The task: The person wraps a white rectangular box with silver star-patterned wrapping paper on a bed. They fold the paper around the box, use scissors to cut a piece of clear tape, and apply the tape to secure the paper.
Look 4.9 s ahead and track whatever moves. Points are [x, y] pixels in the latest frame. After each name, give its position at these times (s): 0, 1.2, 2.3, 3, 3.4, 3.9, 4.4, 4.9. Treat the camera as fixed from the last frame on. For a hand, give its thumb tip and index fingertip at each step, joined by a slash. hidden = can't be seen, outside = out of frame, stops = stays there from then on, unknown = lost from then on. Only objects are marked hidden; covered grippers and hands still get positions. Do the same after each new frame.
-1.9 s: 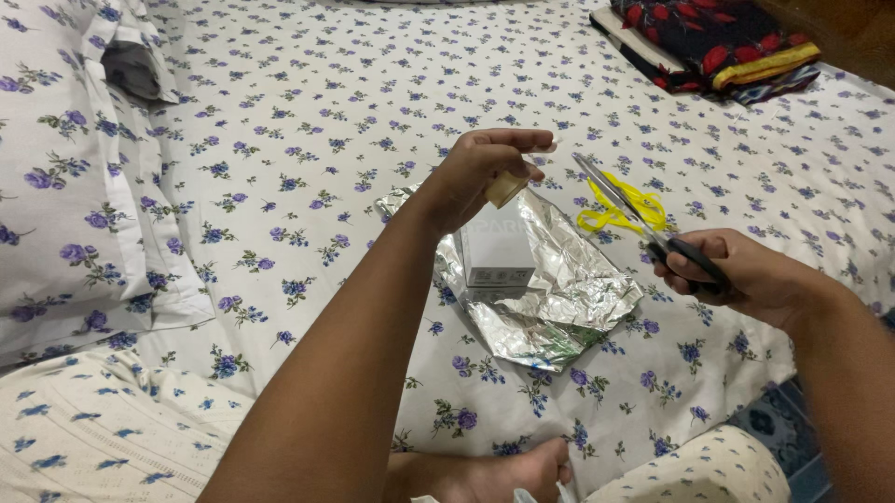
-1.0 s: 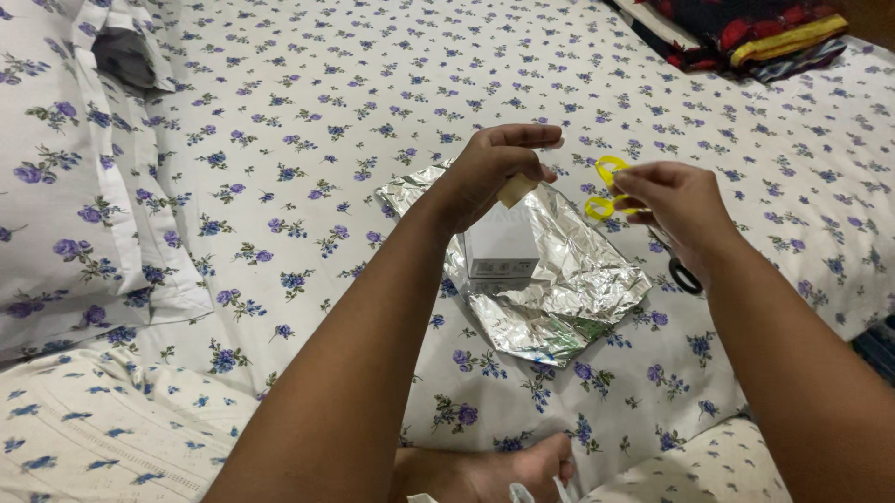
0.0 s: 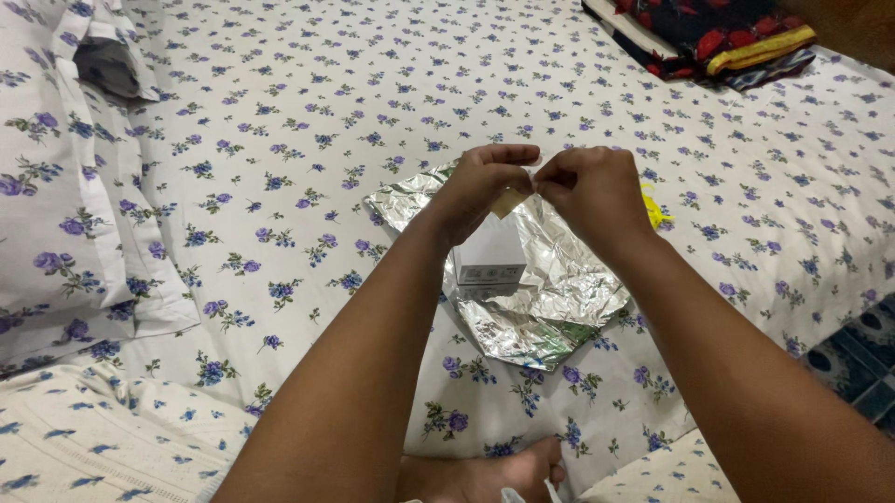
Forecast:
roll of clear tape: [508, 200] [586, 170] [685, 239] stops
silver star-patterned wrapping paper: [529, 279] [529, 279] [529, 279] [529, 279] [522, 269] [496, 262] [481, 264] [475, 242]
left hand: [526, 182]/[538, 157] [530, 160]/[532, 141] [485, 144]/[499, 135] [488, 153]/[491, 139] [486, 200]/[471, 165] [493, 209]/[476, 168] [496, 210]/[460, 162] [497, 220]/[453, 170]
right hand: [540, 188]/[541, 176] [600, 156]/[602, 150] [703, 235]/[706, 234] [607, 188]/[610, 185] [554, 235]/[593, 217] [520, 223]/[533, 203] [475, 247]/[481, 235] [473, 251]/[472, 242]

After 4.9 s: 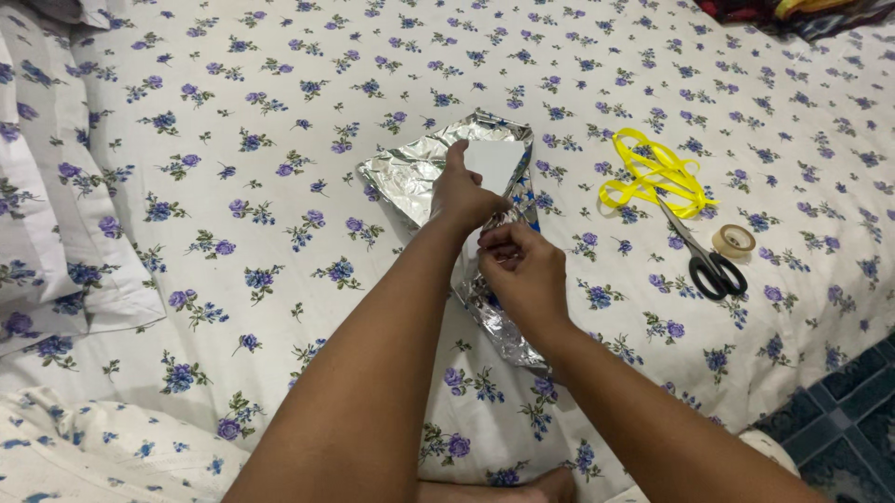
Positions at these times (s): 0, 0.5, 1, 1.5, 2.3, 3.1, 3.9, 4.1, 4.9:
silver star-patterned wrapping paper: [485, 238] [497, 250] [494, 250] [485, 249] [474, 252] [468, 238] [468, 230] stops
left hand: [511, 207]/[463, 142] [496, 206]/[459, 152] [492, 200]/[456, 151] [459, 208]/[423, 161] [465, 225]/[422, 160] [458, 209]/[426, 150] [461, 238]/[414, 184] [464, 237]/[405, 191] [475, 229]/[416, 189]
right hand: [484, 255]/[484, 242] [526, 193]/[526, 186] [511, 189]/[514, 156] [486, 195]/[504, 153] [467, 219]/[491, 179] [454, 247]/[492, 186] [471, 241]/[487, 191] [471, 241]/[486, 192] [473, 228]/[489, 190]

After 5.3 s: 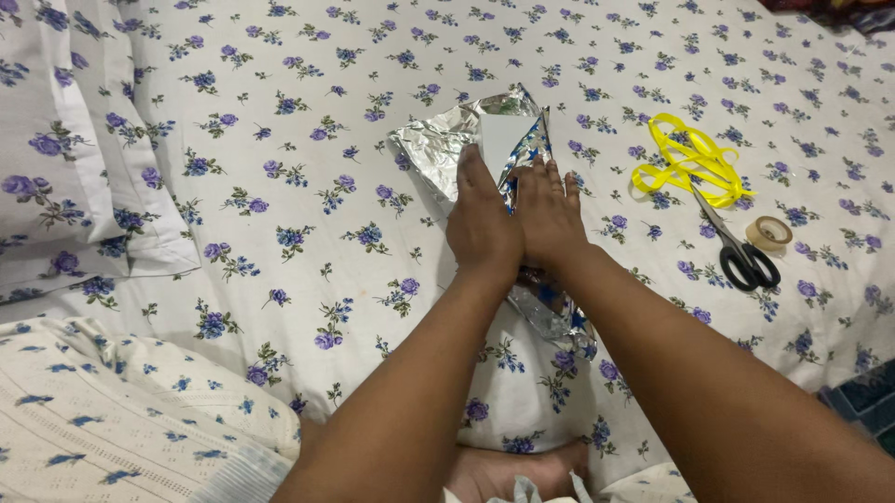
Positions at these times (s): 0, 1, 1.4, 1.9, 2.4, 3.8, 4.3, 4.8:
silver star-patterned wrapping paper: [506, 205] [520, 226] [520, 226] [520, 225] [508, 229] [502, 229] [493, 202] [502, 228]
left hand: [510, 189]/[468, 146] [491, 223]/[486, 146] [495, 231]/[496, 146] [493, 223]/[512, 149] [491, 215]/[454, 164] [458, 209]/[454, 211] [515, 232]/[492, 212] [474, 194]/[467, 221]
right hand: [500, 214]/[519, 170] [513, 118]/[502, 142] [509, 136]/[513, 145] [533, 134]/[558, 134] [514, 176]/[530, 164] [507, 188]/[529, 172] [526, 175]/[540, 168] [498, 196]/[525, 178]

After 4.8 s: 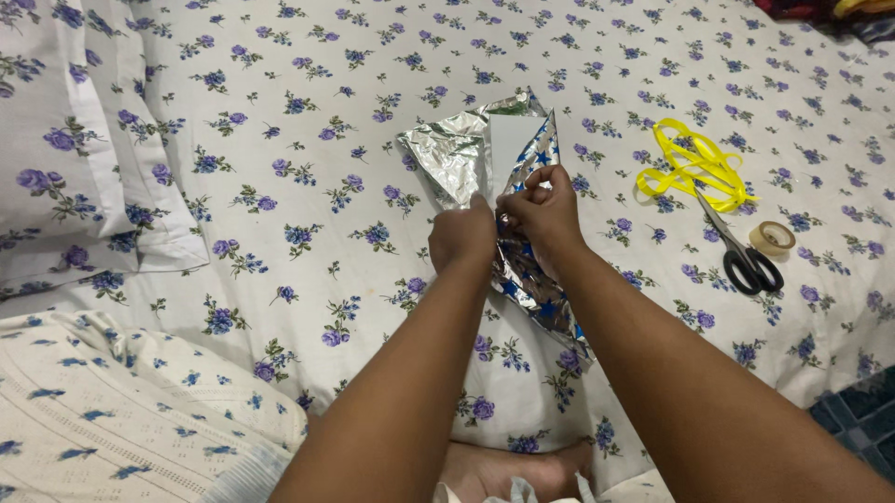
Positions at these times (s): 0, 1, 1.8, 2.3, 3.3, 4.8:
left hand: [478, 196]/[470, 223] [487, 209]/[482, 217] [494, 221]/[482, 236] stops

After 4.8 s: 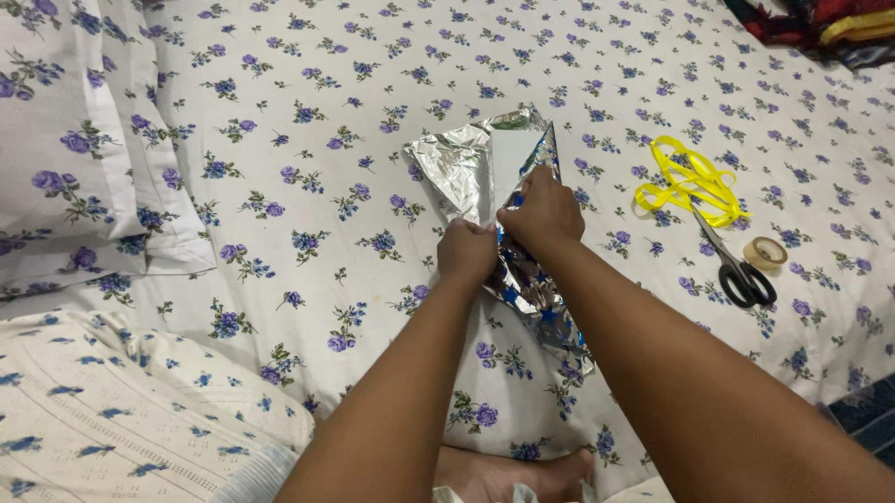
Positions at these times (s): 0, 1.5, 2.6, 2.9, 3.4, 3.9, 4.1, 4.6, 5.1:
silver star-patterned wrapping paper: [510, 242] [501, 215] [507, 217] [508, 216] [507, 226] [512, 227] [512, 228] [508, 228] [525, 230]
left hand: [493, 227]/[478, 237] [435, 186]/[406, 171] [525, 179]/[505, 177] [525, 181]/[494, 160] [509, 175]/[480, 159] [516, 175]/[487, 161] [453, 143]/[411, 141] [436, 161]/[430, 162] [520, 138]/[513, 144]
right hand: [503, 217]/[532, 194] [493, 235]/[554, 169] [490, 238]/[554, 169] [492, 237]/[546, 168] [514, 181]/[524, 162] [524, 159]/[531, 134] stops

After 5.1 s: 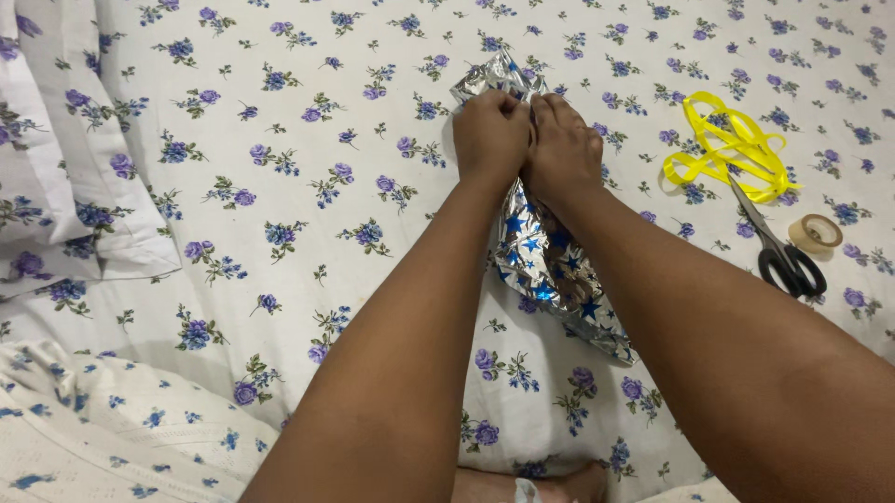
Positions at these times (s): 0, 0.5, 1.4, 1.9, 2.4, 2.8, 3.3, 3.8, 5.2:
silver star-patterned wrapping paper: [529, 212] [534, 211] [529, 211] [530, 203] [515, 217] [508, 222] [525, 226] [524, 226] [508, 215]
left hand: [524, 104]/[517, 111] [524, 115]/[519, 104] [480, 131]/[458, 138] [457, 114]/[445, 124] [433, 112]/[423, 122] [458, 87]/[449, 95] [548, 57]/[488, 69] [523, 49]/[489, 52] [522, 163]/[504, 184]
right hand: [527, 124]/[539, 96] [535, 136]/[544, 94] [515, 116]/[520, 78] [515, 121]/[513, 102] [507, 131]/[512, 120] [511, 130]/[510, 129] [520, 112]/[528, 105] [535, 112]/[542, 118] [560, 108]/[585, 108]

